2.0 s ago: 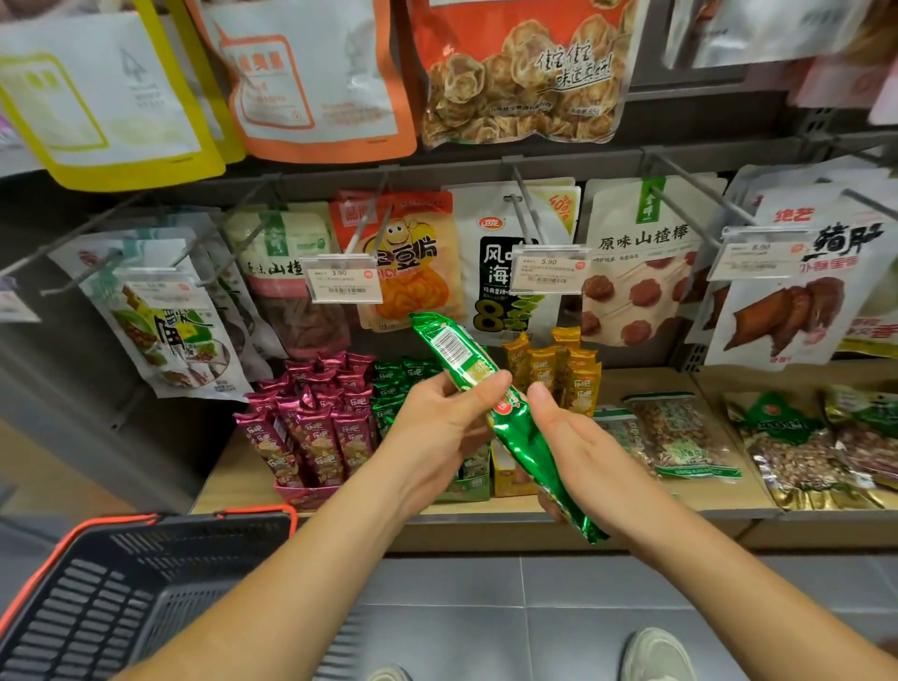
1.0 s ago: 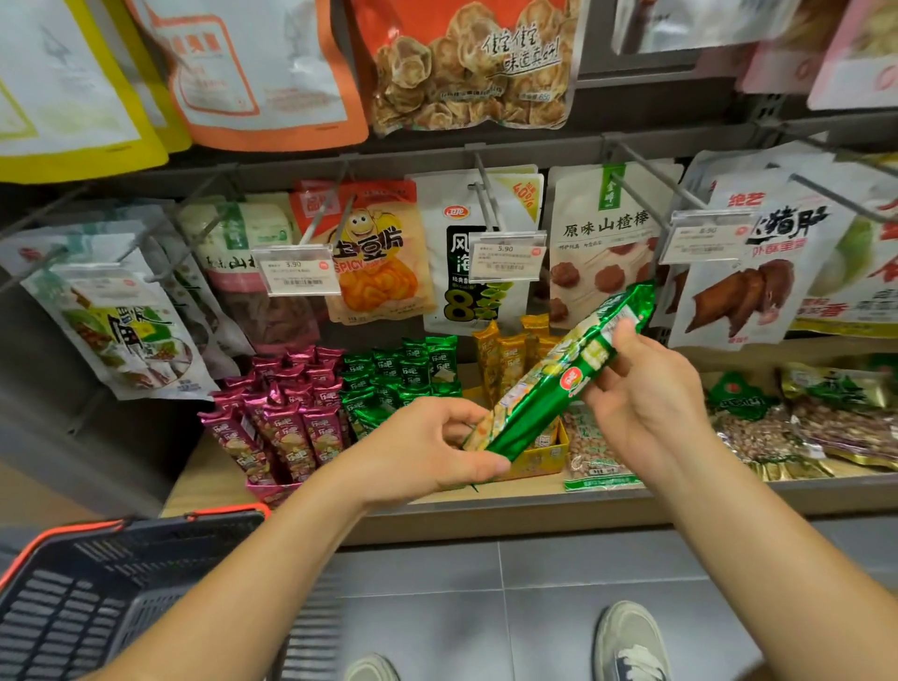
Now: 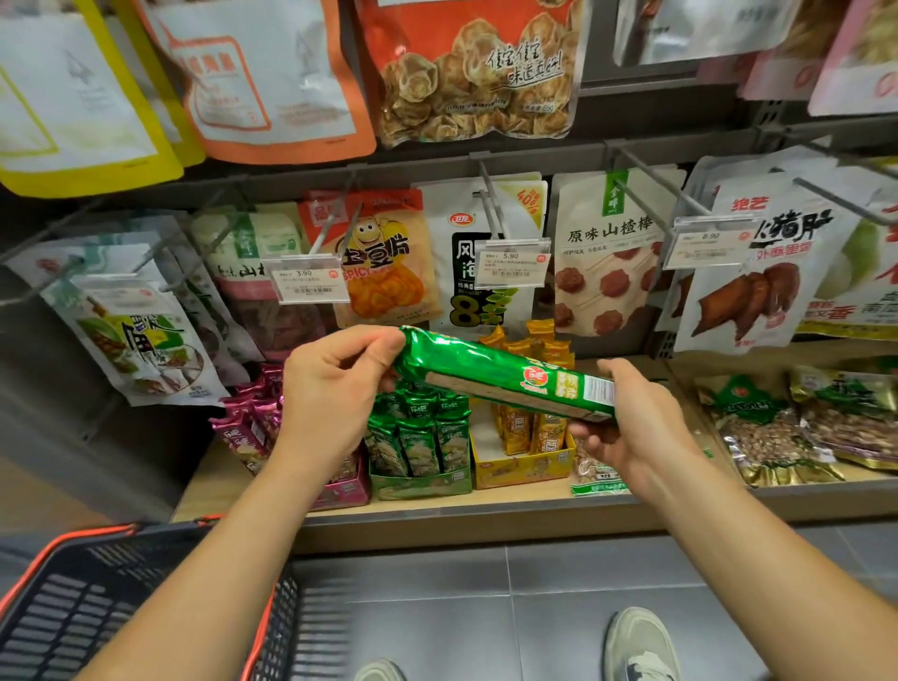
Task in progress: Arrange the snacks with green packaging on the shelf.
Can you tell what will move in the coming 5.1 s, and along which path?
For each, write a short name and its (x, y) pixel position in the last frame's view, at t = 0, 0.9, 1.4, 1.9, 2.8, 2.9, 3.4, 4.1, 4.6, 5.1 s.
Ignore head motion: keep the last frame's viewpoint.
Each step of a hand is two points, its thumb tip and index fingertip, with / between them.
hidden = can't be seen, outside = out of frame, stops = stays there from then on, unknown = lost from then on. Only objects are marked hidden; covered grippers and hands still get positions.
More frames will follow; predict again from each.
long green snack pack: (508, 376) (489, 388) (521, 411) (515, 454) (510, 380) (502, 366) (458, 356) (450, 366) hidden hidden
long green snack pack: hidden hidden hidden hidden hidden hidden hidden hidden (463, 359) (530, 381)
left hand: (394, 333)/(408, 332) (384, 361)/(406, 354) (496, 406)/(498, 392) (497, 383)/(504, 359) (462, 406)/(453, 364) (469, 414)/(459, 376) (465, 423)/(462, 391) (470, 416)/(451, 379) (464, 415)/(451, 380) (460, 371)/(470, 372)
right hand: (597, 368)/(580, 387) (551, 380)/(543, 368) (511, 404)/(526, 358) (485, 442)/(470, 369) (522, 356)/(507, 332) (522, 347)/(507, 319) (479, 340)/(465, 323) (474, 360)/(463, 347) (482, 345)/(479, 333) (557, 341)/(546, 321)

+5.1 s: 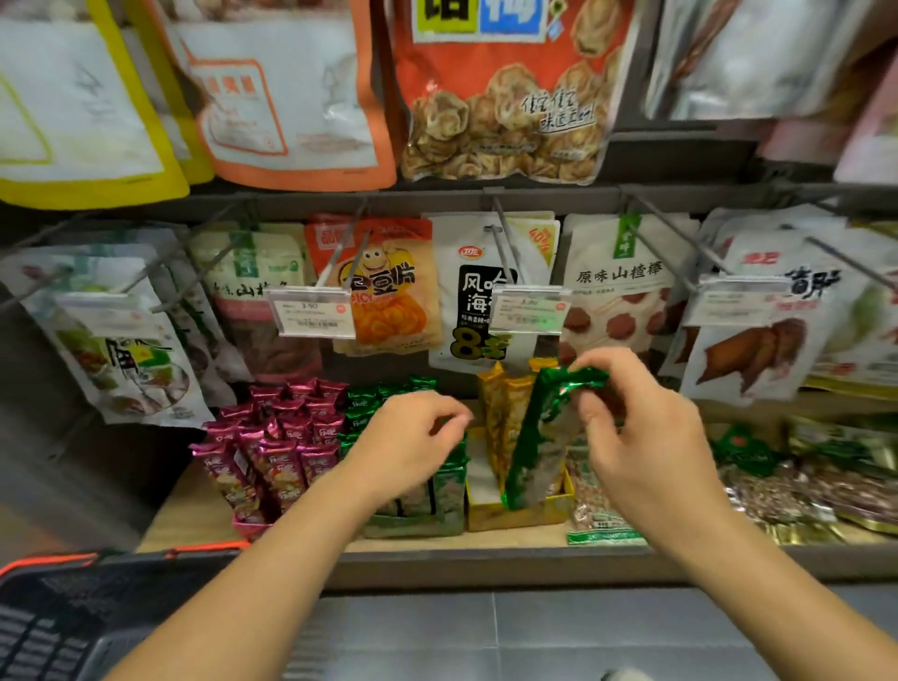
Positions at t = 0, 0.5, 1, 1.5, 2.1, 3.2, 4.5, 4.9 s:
long green snack pack: (544, 437) (516, 547) (521, 496) (498, 478) (486, 488) (548, 459) (497, 449) (504, 459)
left hand: (465, 414)/(475, 414) (510, 430)/(534, 453) (423, 421)/(439, 420) (428, 421)/(437, 426) (428, 422)/(411, 410) (511, 550)/(512, 524) (392, 426)/(392, 414) (397, 438)/(378, 439)
right hand: (575, 394)/(565, 373) (510, 477)/(516, 408) (448, 475)/(465, 472) (448, 489)/(463, 437) (475, 483)/(476, 501) (579, 380)/(568, 397) (576, 400)/(594, 421) (570, 429)/(548, 440)

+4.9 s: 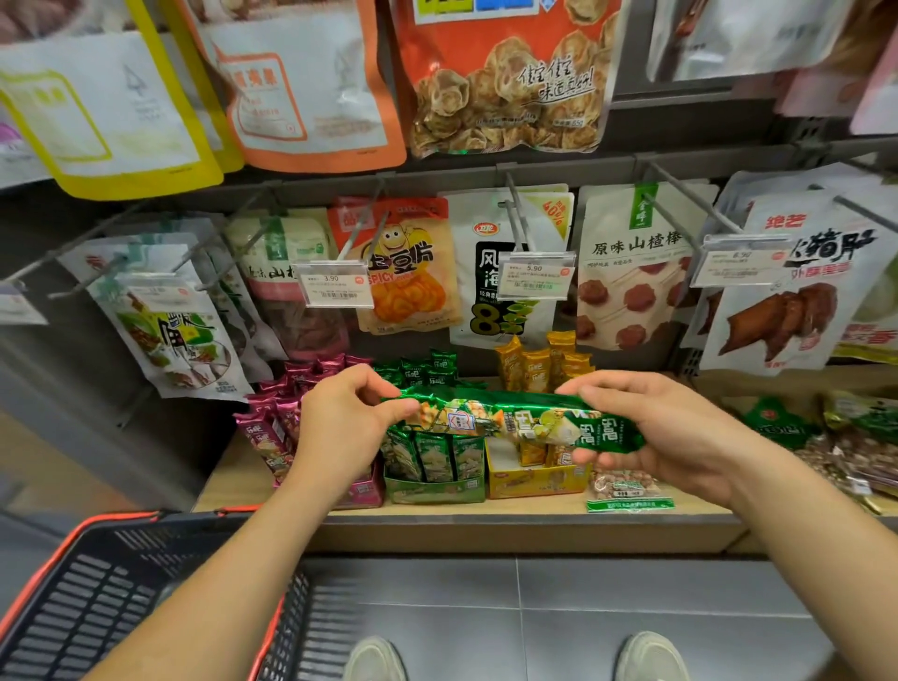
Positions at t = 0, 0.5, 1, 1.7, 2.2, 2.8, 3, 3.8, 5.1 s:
long green snack pack: (514, 418) (536, 402) (592, 400) (571, 359) (487, 366) (465, 400) hidden hidden hidden
long green snack pack: hidden hidden hidden hidden hidden hidden hidden (397, 450) (476, 515)
left hand: (416, 402)/(397, 402) (444, 415)/(432, 402) (523, 451)/(530, 411) (483, 389)/(476, 354) (474, 427)/(471, 400) (452, 403)/(461, 389) (414, 391)/(428, 380) (372, 367)/(368, 377) (389, 389)/(396, 391)
right hand: (577, 390)/(554, 399) (627, 401)/(589, 380) (617, 409)/(600, 371) (611, 378)/(587, 323) (506, 361)/(500, 335) (463, 395)/(463, 379) (477, 370)/(483, 346) (459, 414)/(451, 398) (397, 461)/(437, 443)

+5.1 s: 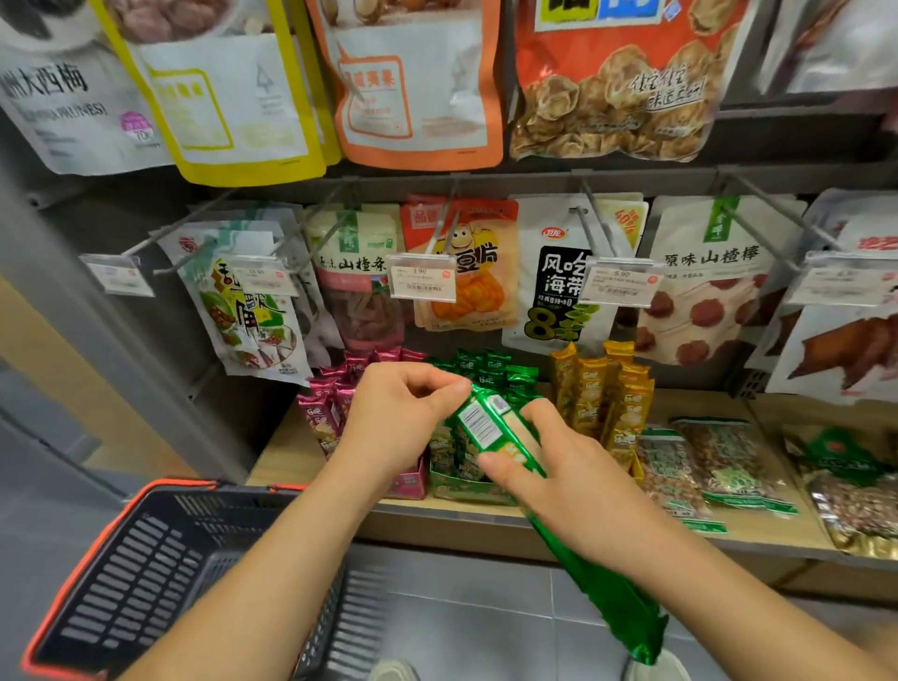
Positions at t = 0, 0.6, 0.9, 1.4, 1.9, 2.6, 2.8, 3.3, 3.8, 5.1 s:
long green snack pack: (550, 513) (537, 503) (537, 472) (496, 461) (469, 456) (543, 533) (581, 451) (582, 430) (581, 432) (485, 421)
left hand: (464, 382)/(473, 384) (435, 394)/(440, 398) (458, 401)/(454, 403) (414, 359)/(429, 366) (431, 367)/(458, 379) (545, 458)/(555, 463) (563, 533)/(557, 519) (526, 453)/(508, 482) (483, 474)/(478, 470) (436, 436)/(457, 422)
right hand: (476, 451)/(511, 439) (476, 477)/(486, 432) (494, 483)/(498, 419) (487, 507)/(486, 462) (484, 485)/(486, 414) (527, 413)/(528, 402) (611, 355)/(621, 352) (654, 339)/(643, 348) (629, 368)/(628, 384) (492, 389)/(482, 357)

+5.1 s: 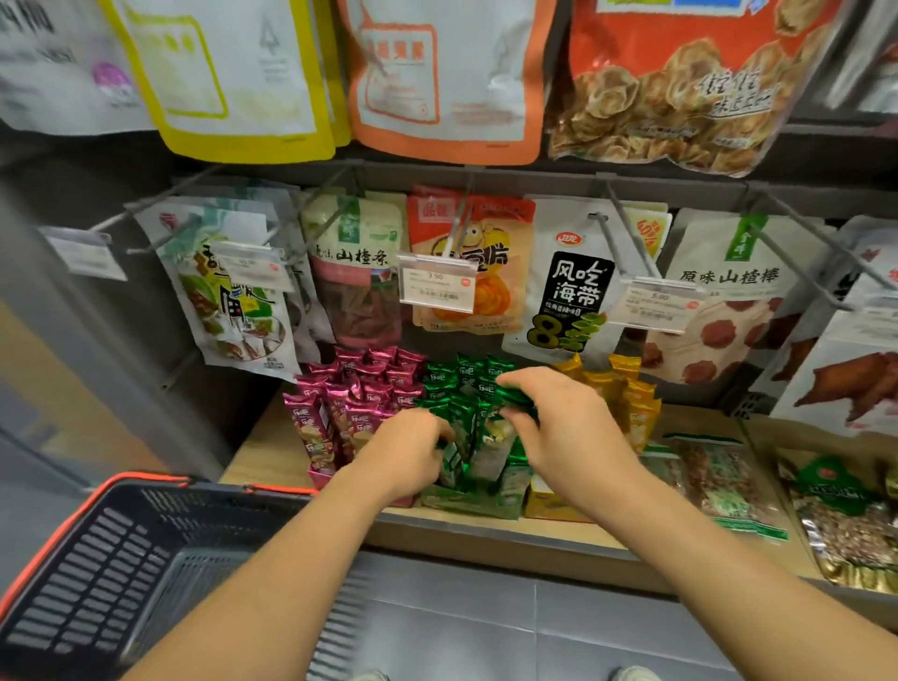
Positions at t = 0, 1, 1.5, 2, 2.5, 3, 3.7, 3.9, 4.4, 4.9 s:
long green snack pack: (492, 441) (509, 421) hidden hidden hidden hidden hidden hidden hidden hidden
long green snack pack: hidden hidden hidden (507, 392) (594, 547) (599, 557) (607, 563) (543, 478) (562, 467) (592, 567)
left hand: (433, 447)/(455, 433) (494, 452)/(483, 450) (485, 457)/(485, 448) (475, 453)/(491, 435) (544, 400)/(561, 410) (577, 403)/(578, 429) (541, 388)/(559, 397) (482, 352)/(500, 371) (571, 413)/(561, 420) (631, 532)/(624, 526)
right hand: (502, 407)/(493, 371) (504, 402)/(502, 375) (494, 403)/(495, 385) (532, 360)/(525, 355) (598, 441)/(632, 389) (592, 430)/(525, 454) (563, 458)/(535, 437) (560, 475)/(532, 492) (596, 455)/(547, 479) (595, 446)/(569, 425)

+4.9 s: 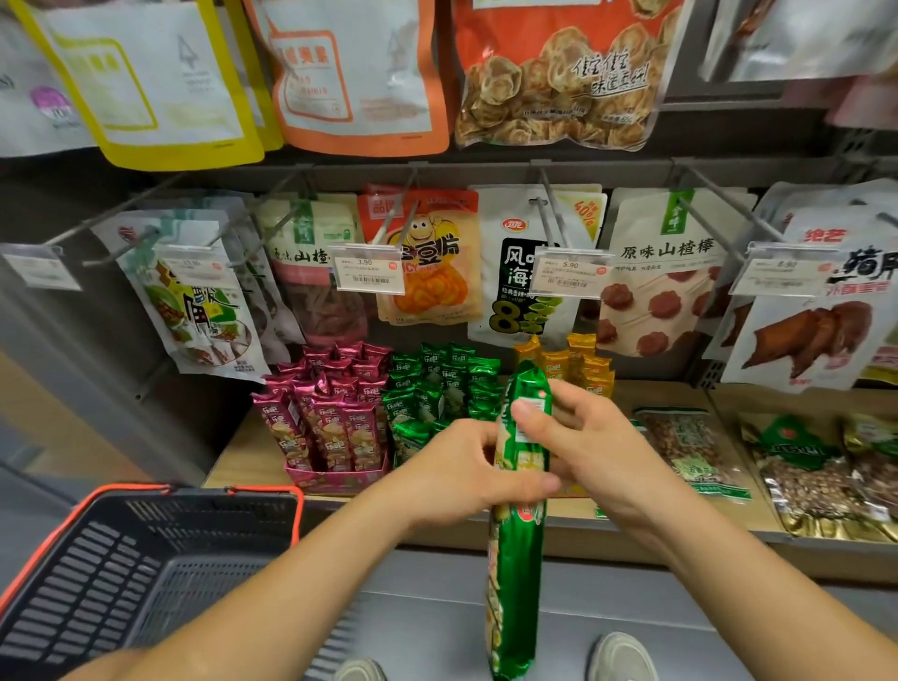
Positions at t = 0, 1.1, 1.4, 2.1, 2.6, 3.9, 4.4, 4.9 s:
long green snack pack: (521, 517) (530, 398) (530, 395) (512, 387) (513, 412) (472, 380) (443, 390) (467, 411)
left hand: (557, 483)/(552, 479) (437, 418)/(440, 349) (425, 399)/(430, 343) (388, 356)/(402, 360) (429, 396)/(445, 368) (463, 417)/(459, 380) (446, 394)/(449, 356) (460, 406)/(454, 391)
right hand: (516, 406)/(501, 392) (619, 383)/(605, 383) (626, 385)/(604, 393) (574, 405)/(571, 375) (559, 413)/(556, 383) (470, 379)/(463, 341) (453, 371)/(447, 358) (476, 411)/(474, 390)

